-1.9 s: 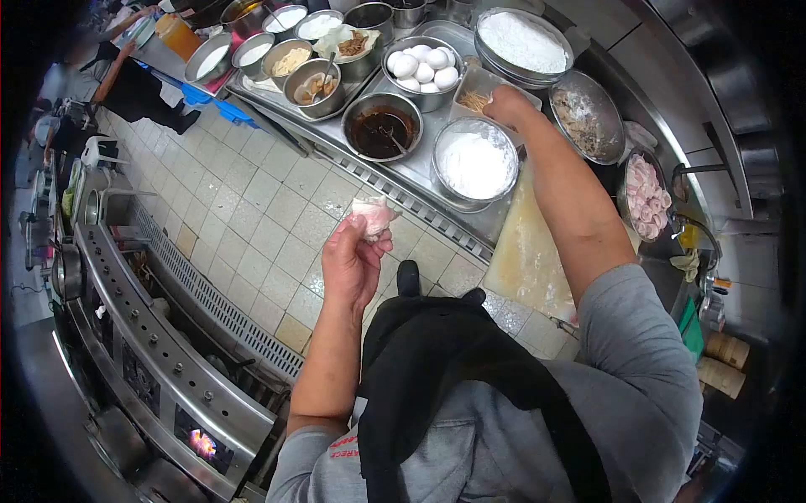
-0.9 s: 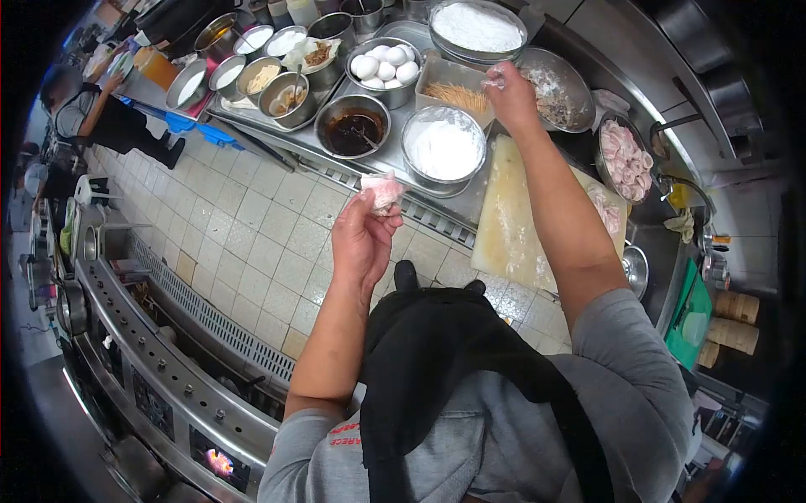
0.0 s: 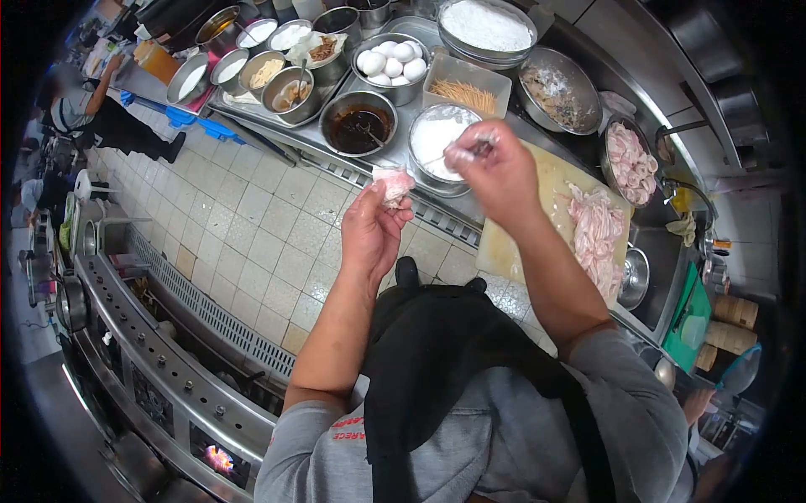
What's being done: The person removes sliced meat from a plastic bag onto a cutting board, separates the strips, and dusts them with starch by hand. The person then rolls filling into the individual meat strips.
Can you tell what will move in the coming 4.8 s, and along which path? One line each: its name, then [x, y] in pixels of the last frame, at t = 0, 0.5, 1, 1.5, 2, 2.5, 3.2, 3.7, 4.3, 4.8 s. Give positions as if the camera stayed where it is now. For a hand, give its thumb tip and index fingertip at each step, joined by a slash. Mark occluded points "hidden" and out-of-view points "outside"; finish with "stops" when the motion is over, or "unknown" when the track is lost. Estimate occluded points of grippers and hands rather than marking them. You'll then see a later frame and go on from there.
stuffed meat roll: [393, 184] [418, 184] [431, 191] [435, 193] [447, 208] [553, 193] hidden hidden hidden hidden
wooden toothpick: [435, 160] [450, 178] [457, 188] [458, 191] hidden hidden hidden hidden hidden hidden
pink meat strip: hidden hidden hidden hidden hidden hidden hidden [596, 233] [604, 237] [580, 205]
left hand: [376, 182]/[396, 174] [405, 181]/[420, 174] [421, 192]/[435, 178] [424, 193]/[438, 181] [430, 200]/[446, 193] [481, 217]/[473, 192] [570, 251]/[567, 238] [605, 248]/[613, 229] [626, 239]/[627, 237] [621, 196]/[618, 184]
right hand: [451, 154]/[459, 142] [469, 179]/[476, 174] [474, 187]/[483, 184] [469, 195]/[477, 191] [463, 211]/[466, 207] [569, 201]/[577, 201] [618, 258]/[620, 246] [626, 242]/[618, 243] [641, 256]/[630, 250] [602, 240]/[592, 230]

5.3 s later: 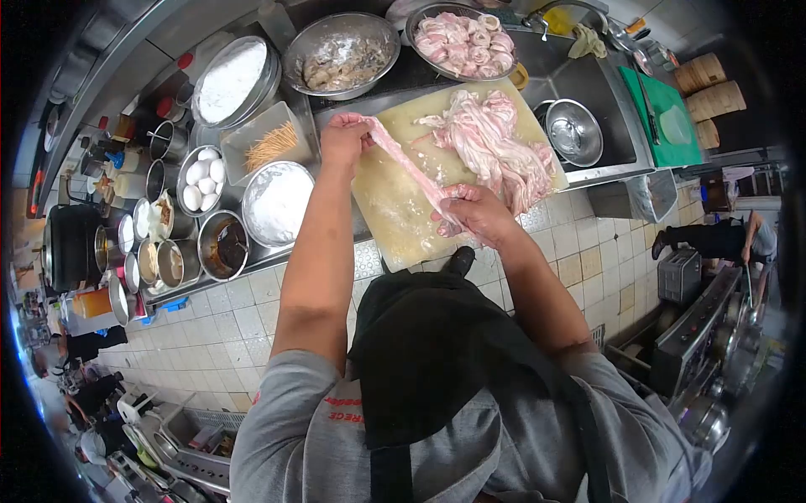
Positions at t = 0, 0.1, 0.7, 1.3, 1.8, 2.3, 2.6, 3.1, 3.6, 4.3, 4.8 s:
pink meat strip: [408, 165] [406, 159] [414, 183] [401, 167] [413, 177] stops
thin ragged meat strip: hidden hidden hidden [473, 248] [508, 244] [560, 163] [553, 150] [550, 145] [579, 126] [565, 114] [499, 156]
left hand: [371, 121]/[365, 120] [369, 117]/[364, 116] [406, 167]/[393, 140] [447, 216]/[429, 185] [482, 259]/[477, 237] [424, 262]/[425, 241] [389, 266]/[389, 248] [454, 239]/[452, 223] [546, 167]/[542, 144] [558, 129]/[555, 122] [475, 152]/[459, 141]
right hand: [445, 201]/[437, 199] [444, 197]/[437, 195] [444, 206]/[436, 205] [464, 228]/[457, 230] [502, 225]/[489, 227] [559, 156]/[554, 148] [556, 138]/[551, 130] [562, 139]/[557, 133] [588, 114]/[577, 121] [581, 110]/[567, 102] [529, 161]/[513, 142]

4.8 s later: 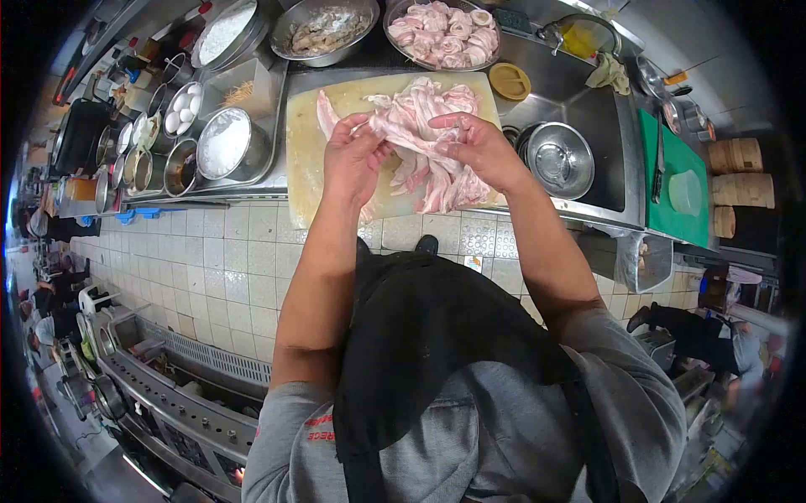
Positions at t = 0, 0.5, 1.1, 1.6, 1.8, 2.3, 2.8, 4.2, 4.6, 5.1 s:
thin ragged meat strip: [405, 138] [428, 157] [374, 164] [363, 174] [360, 174] [378, 156] [524, 105] [644, 142] stops
black-handled knife: [659, 161] [659, 161] [659, 161] [659, 161] [659, 161] [665, 148] [665, 154] [661, 175] stops
left hand: [376, 128]/[367, 115] [420, 167]/[429, 158] [343, 181]/[345, 190] [337, 182]/[337, 189] [335, 182]/[335, 189] [352, 156]/[349, 166] [525, 97]/[518, 101] [635, 138]/[631, 140] [638, 140]/[634, 142] [636, 146]/[633, 146]
right hand: [439, 151]/[430, 128] [434, 160]/[425, 148] [434, 135]/[428, 123] [558, 167]/[559, 160] [614, 168]/[616, 164] [654, 171]/[659, 166] [660, 181]/[665, 173] [663, 221]/[668, 199] [658, 229]/[666, 200] [663, 223]/[670, 200]

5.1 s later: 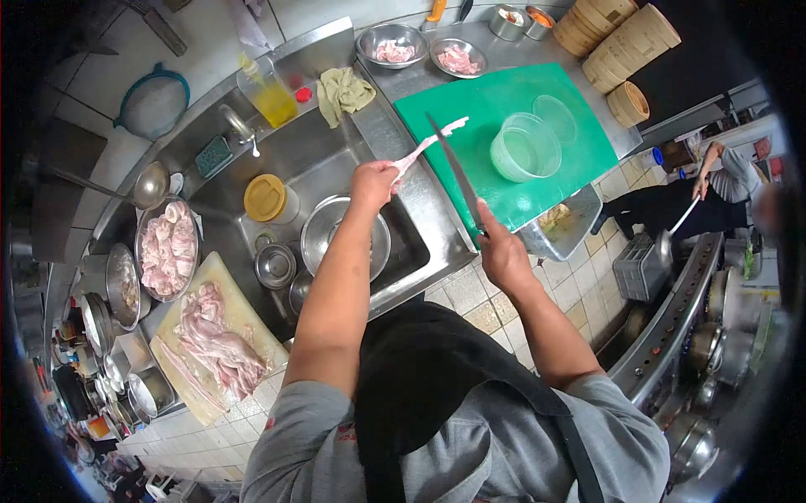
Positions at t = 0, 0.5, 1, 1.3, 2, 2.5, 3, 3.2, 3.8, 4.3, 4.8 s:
thin ragged meat strip: [418, 150] [286, 275] [286, 299] [300, 338] [332, 113] [389, 56] hidden hidden hidden hidden hidden
black-handled knife: [460, 176] [448, 64] outside [402, 19] stops
orange-handled knife: [436, 11] [436, 11] [436, 11] [432, 21] outside outside [380, 65] [274, 161] [254, 277] [267, 317] [273, 353]
left hand: [397, 169]/[399, 169] [285, 263]/[289, 263] [269, 323]/[277, 320] [291, 335]/[298, 330] [336, 118]/[331, 109] [360, 105]/[348, 88] [282, 339]/[277, 329] [242, 386]/[238, 377] [208, 389]/[204, 382] [193, 370]/[189, 360] [174, 371]/[171, 362]
right hand: [487, 241]/[481, 203] [465, 73]/[461, 64] outside [438, 9]/[443, 8] outside outside outside [315, 47]/[304, 19] [296, 253]/[296, 232] [305, 322]/[308, 309] [307, 390]/[314, 382]

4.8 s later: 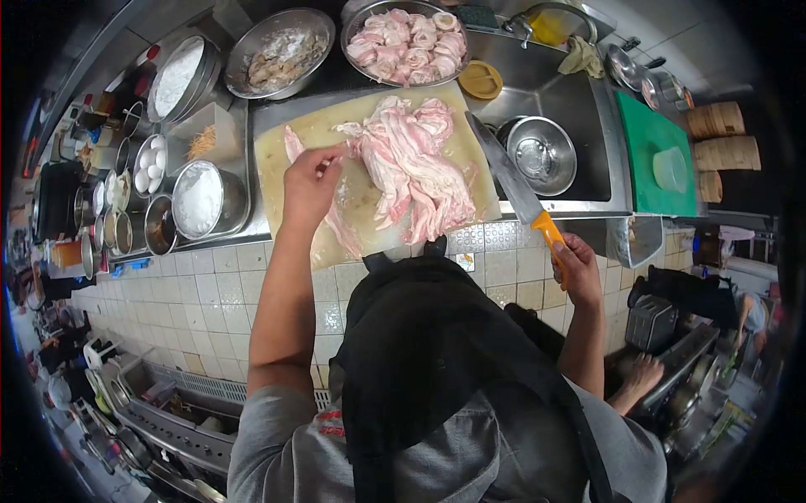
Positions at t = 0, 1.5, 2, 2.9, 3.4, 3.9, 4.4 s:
orange-handled knife: [523, 197] [519, 184] [488, 168] [477, 168] stops
pink meat strip: hidden hidden [411, 107] [440, 165] [308, 183] [298, 185] [318, 190]
left hand: [337, 164]/[340, 150] [409, 121]/[388, 112] [416, 121]/[403, 118] [398, 139]/[393, 130] [273, 166]/[269, 149] [264, 127]/[266, 123] [292, 141]/[287, 132]
right hand: [558, 244]/[553, 242] [560, 224]/[554, 219] [516, 207]/[508, 206] [492, 204]/[491, 191] [389, 197]/[390, 153] [326, 223]/[322, 216] [339, 238]/[341, 233]

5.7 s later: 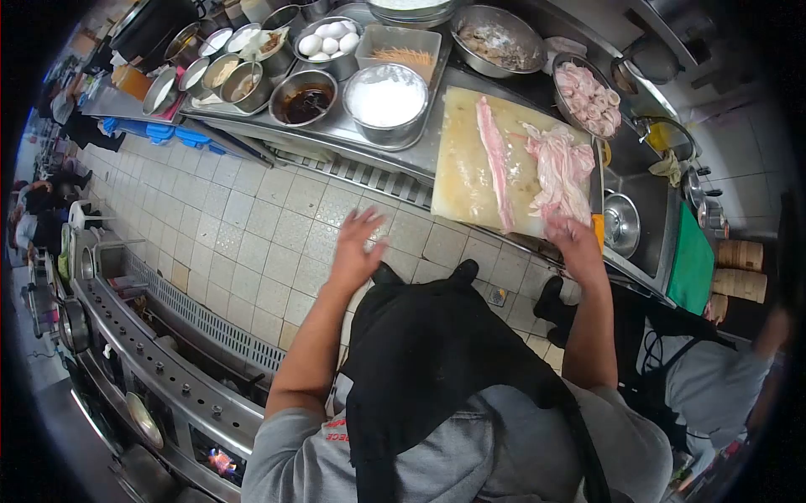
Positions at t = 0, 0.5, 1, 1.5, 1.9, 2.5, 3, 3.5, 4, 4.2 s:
left hand: [386, 241]/[382, 219] [312, 323]/[307, 319] [329, 343]/[328, 341] [380, 254]/[379, 239] [502, 245]/[499, 233] [498, 244]/[498, 231] [478, 231]/[488, 217] [493, 216]/[499, 198] [509, 211]/[512, 200] [509, 213]/[513, 204]
right hand: [547, 231]/[546, 223] [341, 130]/[363, 100] [359, 119]/[382, 114] [522, 188]/[522, 179] [522, 226]/[519, 214] [514, 236]/[509, 222] [514, 214]/[513, 206] [516, 214]/[516, 200] [520, 207]/[516, 201] [524, 206]/[522, 193]

